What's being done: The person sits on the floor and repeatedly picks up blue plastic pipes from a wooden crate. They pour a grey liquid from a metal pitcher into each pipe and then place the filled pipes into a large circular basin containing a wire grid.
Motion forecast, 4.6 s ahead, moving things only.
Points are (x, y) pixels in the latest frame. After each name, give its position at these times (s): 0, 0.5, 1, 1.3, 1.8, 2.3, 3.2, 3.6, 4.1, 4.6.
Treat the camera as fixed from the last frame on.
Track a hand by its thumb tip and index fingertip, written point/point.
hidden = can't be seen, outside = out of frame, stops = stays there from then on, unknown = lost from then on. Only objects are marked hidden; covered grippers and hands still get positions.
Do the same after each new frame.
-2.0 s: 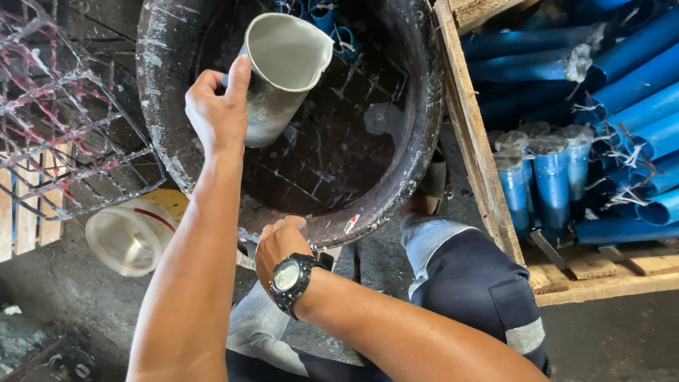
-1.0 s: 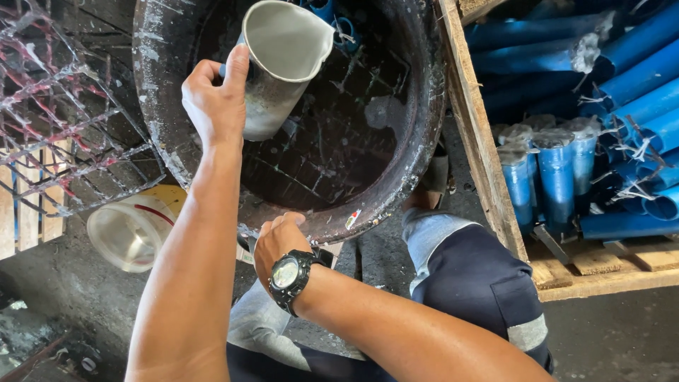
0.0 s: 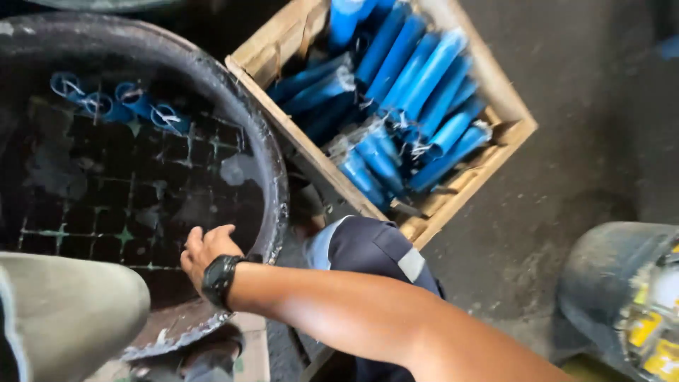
metal pitcher: hidden hidden (32, 338) (16, 369) outside outside outside outside outside outside
blue plastic pipe with wick: (433, 74) (433, 74) (431, 84) (457, 49) (336, 116) (211, 140) (215, 161) (276, 182) (49, 208) (93, 207)
right hand: (197, 267)/(190, 250) (342, 140)/(354, 149) (422, 118)/(399, 109) (452, 71)/(446, 42) (361, 111)/(370, 79) (221, 136)/(224, 103) (241, 166)/(240, 137) (298, 190)/(310, 148) (73, 201)/(47, 162) (101, 204)/(83, 168)

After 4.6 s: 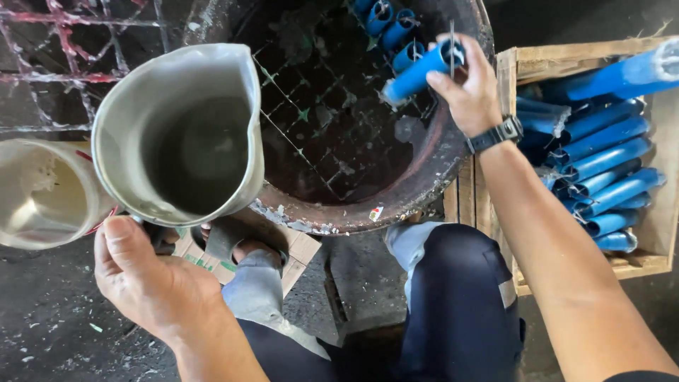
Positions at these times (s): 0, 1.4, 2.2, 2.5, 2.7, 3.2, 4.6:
metal pitcher: (178, 135) (234, 140) (242, 155) (240, 161) (245, 163) (255, 172) (250, 199)
blue plastic pipe with wick: (423, 72) (386, 162) (367, 173) (361, 187) (366, 191) (361, 199) (346, 171)
left hand: (115, 221)/(143, 237) (161, 206)/(175, 253) (162, 214)/(176, 251) (161, 218)/(173, 256) (166, 220)/(180, 252) (175, 224)/(189, 251) (182, 227)/(191, 255)
right hand: (428, 74)/(441, 41) (393, 170)/(393, 143) (377, 174)/(381, 150) (370, 199)/(378, 171) (373, 206)/(387, 181) (366, 212)/(368, 185) (345, 169)/(344, 144)

